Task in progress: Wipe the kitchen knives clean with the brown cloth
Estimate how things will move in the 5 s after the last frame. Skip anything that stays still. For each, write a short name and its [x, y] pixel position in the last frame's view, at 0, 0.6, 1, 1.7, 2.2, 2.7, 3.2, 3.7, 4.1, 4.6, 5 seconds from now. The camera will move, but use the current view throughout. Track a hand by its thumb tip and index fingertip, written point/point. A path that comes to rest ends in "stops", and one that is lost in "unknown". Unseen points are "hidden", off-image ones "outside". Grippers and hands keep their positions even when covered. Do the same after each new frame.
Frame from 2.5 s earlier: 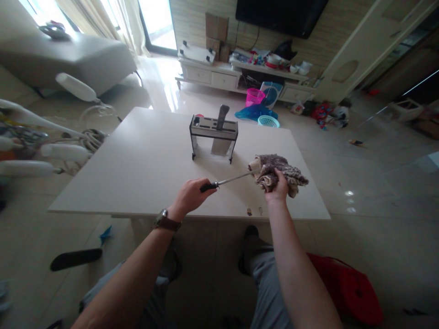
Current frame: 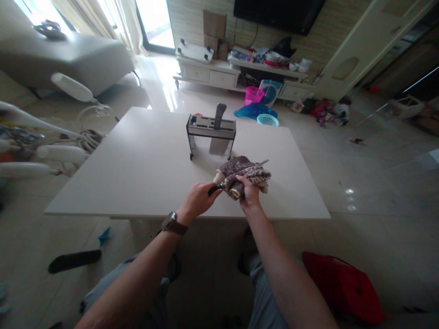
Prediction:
thin black-handled knife: [233, 177] [231, 183] [233, 173] [235, 178] [232, 183] [230, 185] [229, 185] [235, 176] [236, 176] [232, 179] [232, 180]
brown patterned cloth: [243, 175] [265, 173] [235, 179] [242, 176] [261, 174] [267, 174] [271, 174] [235, 176] [240, 175] [263, 171] [254, 173]
left hand: [221, 190]/[217, 194] [221, 192]/[215, 199] [218, 189]/[217, 195] [223, 191]/[218, 194] [222, 194]/[216, 197] [220, 193]/[212, 199] [217, 193]/[209, 197] [217, 191]/[216, 191] stops
right hand: [237, 175]/[242, 173] [260, 169]/[264, 169] [228, 180]/[233, 178] [236, 176]/[242, 174] [255, 171]/[260, 172] [261, 171]/[265, 172] [265, 169]/[267, 171] [229, 178]/[235, 175] [233, 176]/[240, 173] [257, 169]/[262, 169] [248, 172]/[252, 171]

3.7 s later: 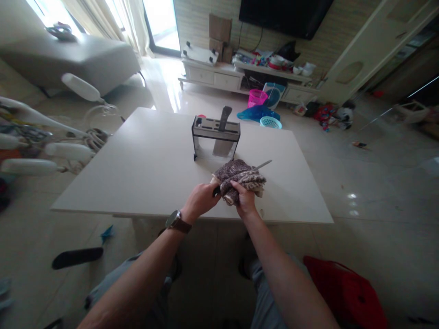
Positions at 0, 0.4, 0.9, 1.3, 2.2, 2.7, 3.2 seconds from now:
thin black-handled knife: [238, 178] [239, 178] [235, 181] [235, 182] [235, 184] stops
brown patterned cloth: [239, 178] [243, 177] [266, 174] [257, 175] [270, 174] [278, 175] [273, 176]
right hand: [232, 180]/[238, 177] [236, 178]/[243, 175] [260, 172]/[265, 171] [251, 174]/[255, 173] [263, 172]/[268, 170] [272, 172]/[275, 172] [269, 170]/[270, 172]

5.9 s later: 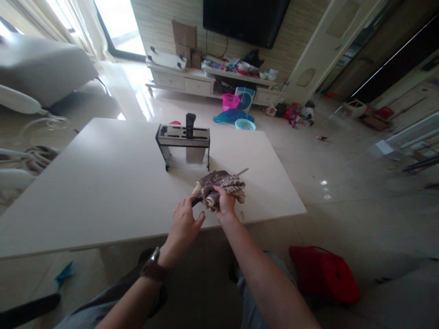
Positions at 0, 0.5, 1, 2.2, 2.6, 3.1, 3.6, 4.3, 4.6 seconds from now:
brown patterned cloth: [221, 187] [216, 188] [210, 189] stops
left hand: [200, 210]/[197, 199] [200, 211]/[198, 204] [195, 208]/[197, 202] [200, 209]/[199, 207] stops
right hand: [214, 185]/[219, 183] [208, 188]/[215, 185] [204, 190]/[211, 186] stops

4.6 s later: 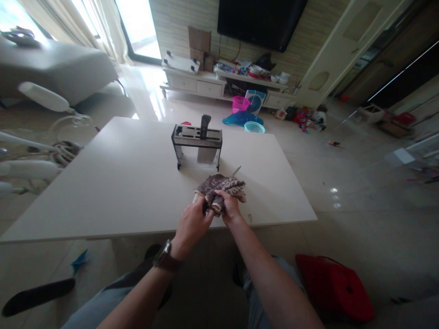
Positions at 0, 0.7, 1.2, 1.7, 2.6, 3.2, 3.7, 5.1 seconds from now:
brown patterned cloth: [220, 191] [220, 191] [219, 191] [220, 190] [227, 184] [219, 187] [230, 184] [244, 182]
left hand: [212, 208]/[211, 206] [212, 208]/[210, 206] [211, 208]/[210, 207] [211, 208]/[210, 206] [208, 205]/[209, 205] [209, 206]/[210, 204] [207, 206]/[207, 208] [201, 208]/[199, 210]
right hand: [216, 190]/[219, 187] [216, 190]/[219, 188] [215, 191]/[218, 188] [215, 190]/[219, 188] [220, 186]/[225, 184] [213, 191]/[218, 189] [225, 183]/[230, 181] [241, 179]/[242, 178]

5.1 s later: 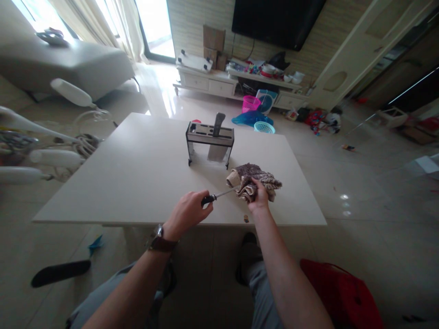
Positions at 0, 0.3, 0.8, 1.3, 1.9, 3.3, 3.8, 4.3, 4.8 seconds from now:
thin black-handled knife: [227, 192] [227, 192] [228, 191] [229, 189] [229, 188] [229, 186] stops
brown patterned cloth: [254, 181] [252, 182] [246, 183] [242, 183] [239, 183] [235, 183] [236, 182] [231, 185] [232, 186]
left hand: [211, 203]/[209, 205] [212, 203]/[209, 205] [213, 203]/[211, 205] [214, 204]/[212, 204] [214, 204]/[213, 203] [217, 200]/[216, 200] [216, 197]/[212, 197] [215, 199]/[215, 200] [213, 202]/[215, 203]
right hand: [251, 178]/[251, 177] [247, 179]/[248, 178] [242, 180]/[243, 179] [238, 181]/[239, 180] [235, 182]/[237, 180] [230, 184]/[234, 182] [229, 185]/[235, 182] [224, 187]/[228, 186] [225, 190]/[226, 188]

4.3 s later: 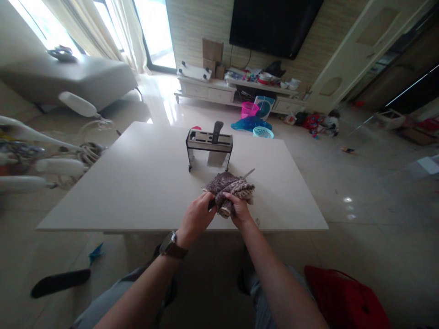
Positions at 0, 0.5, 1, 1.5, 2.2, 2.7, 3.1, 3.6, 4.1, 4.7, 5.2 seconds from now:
thin black-handled knife: [229, 188] [231, 190] [241, 195] [235, 234] outside [220, 320] [231, 310] [259, 216] [251, 192] [243, 202] [242, 203]
brown patterned cloth: [230, 190] [231, 191] [240, 196] [253, 217] [304, 252] [288, 249] [280, 259] [259, 217] [252, 196] [262, 196] [270, 196]
left hand: [215, 204]/[215, 205] [213, 207]/[214, 209] [224, 213]/[224, 214] [222, 254]/[215, 252] outside outside outside [239, 237]/[237, 237] [235, 208]/[235, 206] [229, 206]/[224, 211] [229, 213]/[225, 213]
right hand: [224, 192]/[227, 191] [224, 195]/[225, 193] [233, 200]/[235, 197] [246, 219]/[249, 212] [292, 250]/[290, 246] [281, 251]/[279, 246] [272, 259]/[269, 249] [248, 220]/[253, 212] [243, 194]/[250, 188] unknown

